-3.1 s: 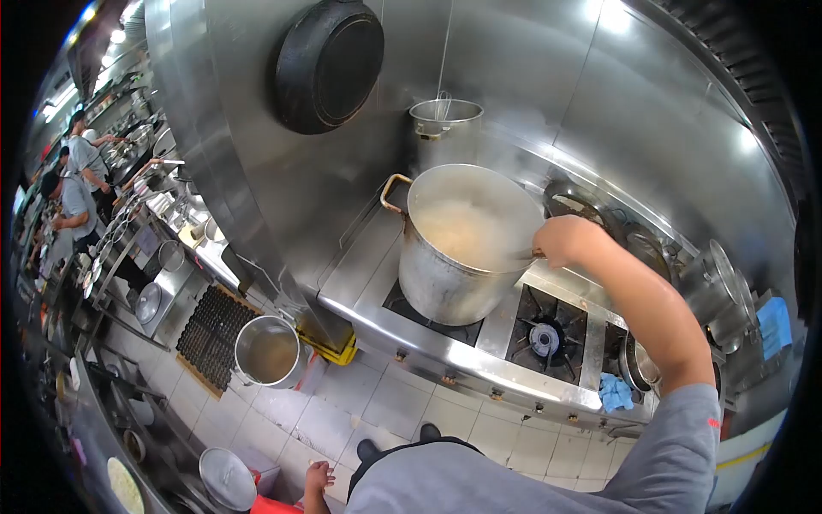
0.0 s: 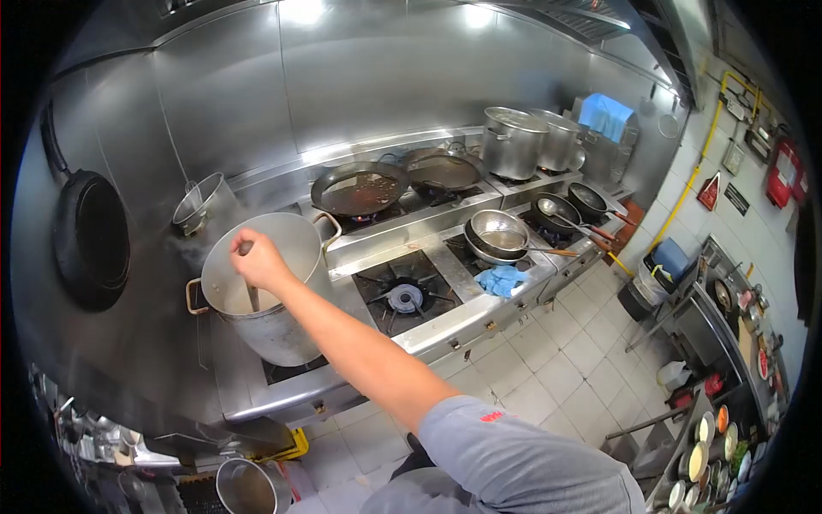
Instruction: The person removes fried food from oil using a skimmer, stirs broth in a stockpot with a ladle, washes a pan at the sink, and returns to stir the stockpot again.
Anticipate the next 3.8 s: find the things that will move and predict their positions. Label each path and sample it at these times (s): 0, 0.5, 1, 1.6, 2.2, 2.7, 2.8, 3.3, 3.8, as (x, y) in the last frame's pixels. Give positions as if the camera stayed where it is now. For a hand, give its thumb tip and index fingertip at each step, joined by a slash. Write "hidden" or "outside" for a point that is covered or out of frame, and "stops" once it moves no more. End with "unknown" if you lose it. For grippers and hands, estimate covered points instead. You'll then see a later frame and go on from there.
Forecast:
long ladle with wooden handle: hidden (290, 263) (284, 283) (252, 233) stops
round mesh skimmer with wooden handle: (509, 240) (509, 240) (509, 240) (509, 240) (503, 235) (499, 188) (482, 176) (396, 161) (378, 181)

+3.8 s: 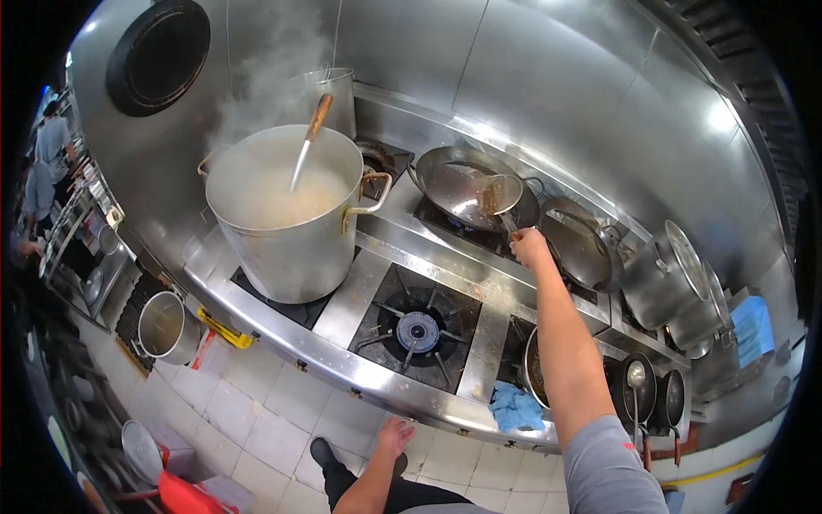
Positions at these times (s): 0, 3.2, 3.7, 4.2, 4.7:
round mesh skimmer with wooden handle: (501, 197) hidden hidden (501, 192) (605, 345)

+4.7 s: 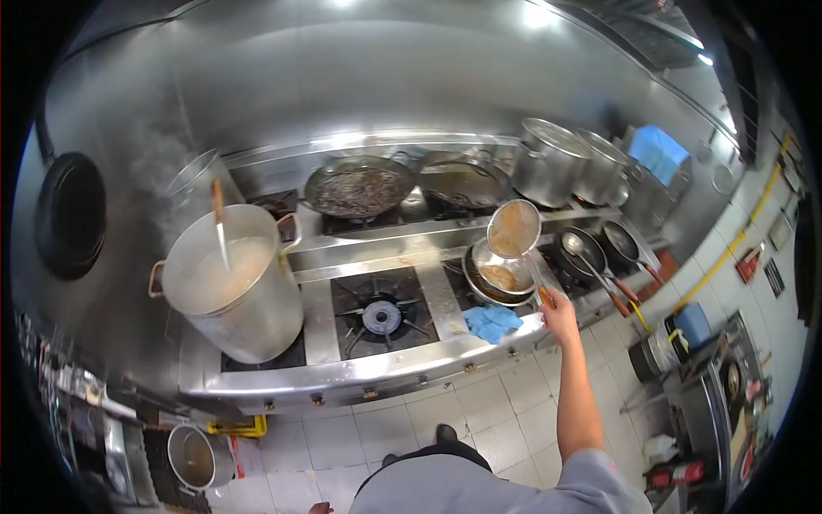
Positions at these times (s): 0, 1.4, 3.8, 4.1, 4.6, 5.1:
round mesh skimmer with wooden handle: (515, 233) (504, 269) stops
left hand: (334, 503)/(326, 501) (509, 452)/(503, 452) (666, 401)/(658, 402) (664, 393)/(657, 397) (653, 398)/(648, 400) (668, 392)/(663, 394)
right hand: (540, 302)/(543, 287) (633, 439)/(626, 436) (736, 400)/(734, 402) (730, 395)/(728, 397) stops

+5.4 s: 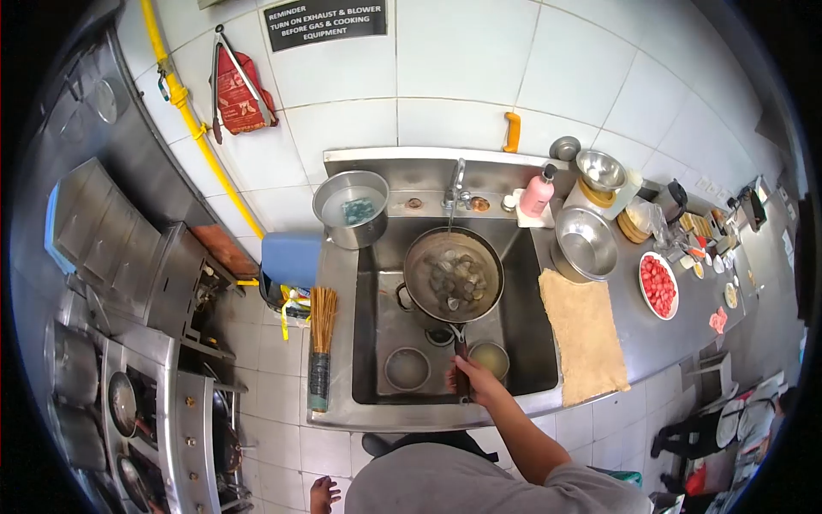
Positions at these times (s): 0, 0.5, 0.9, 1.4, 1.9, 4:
left hand: (328, 476)/(329, 475) (339, 494)/(339, 493) (345, 513)/(346, 512) outside outside unknown
right hand: (458, 356)/(453, 361) (472, 313)/(474, 326) (336, 427)/(347, 430) outside outside unknown

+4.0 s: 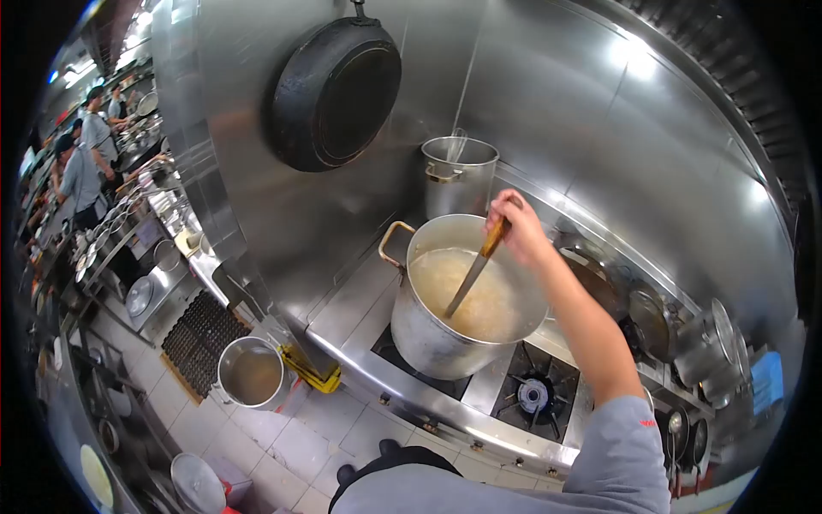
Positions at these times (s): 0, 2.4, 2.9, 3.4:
long ladle with wooden handle: (479, 262) hidden (526, 308) (546, 337)

